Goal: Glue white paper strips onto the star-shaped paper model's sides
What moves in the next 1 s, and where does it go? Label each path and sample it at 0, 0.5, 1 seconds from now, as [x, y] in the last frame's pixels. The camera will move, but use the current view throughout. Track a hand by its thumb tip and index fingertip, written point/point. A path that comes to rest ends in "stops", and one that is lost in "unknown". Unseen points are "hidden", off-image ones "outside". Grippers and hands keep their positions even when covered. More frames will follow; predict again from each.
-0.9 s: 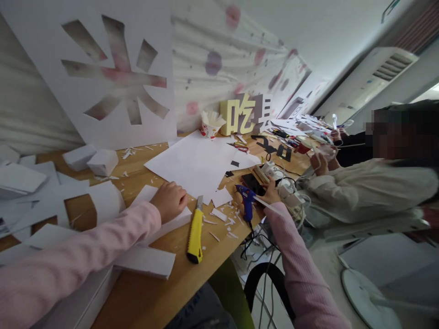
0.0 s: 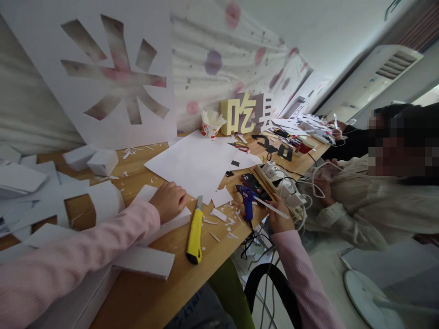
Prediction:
right hand: [268, 204]/[270, 193] [295, 186]/[295, 177] [264, 193]/[260, 182]

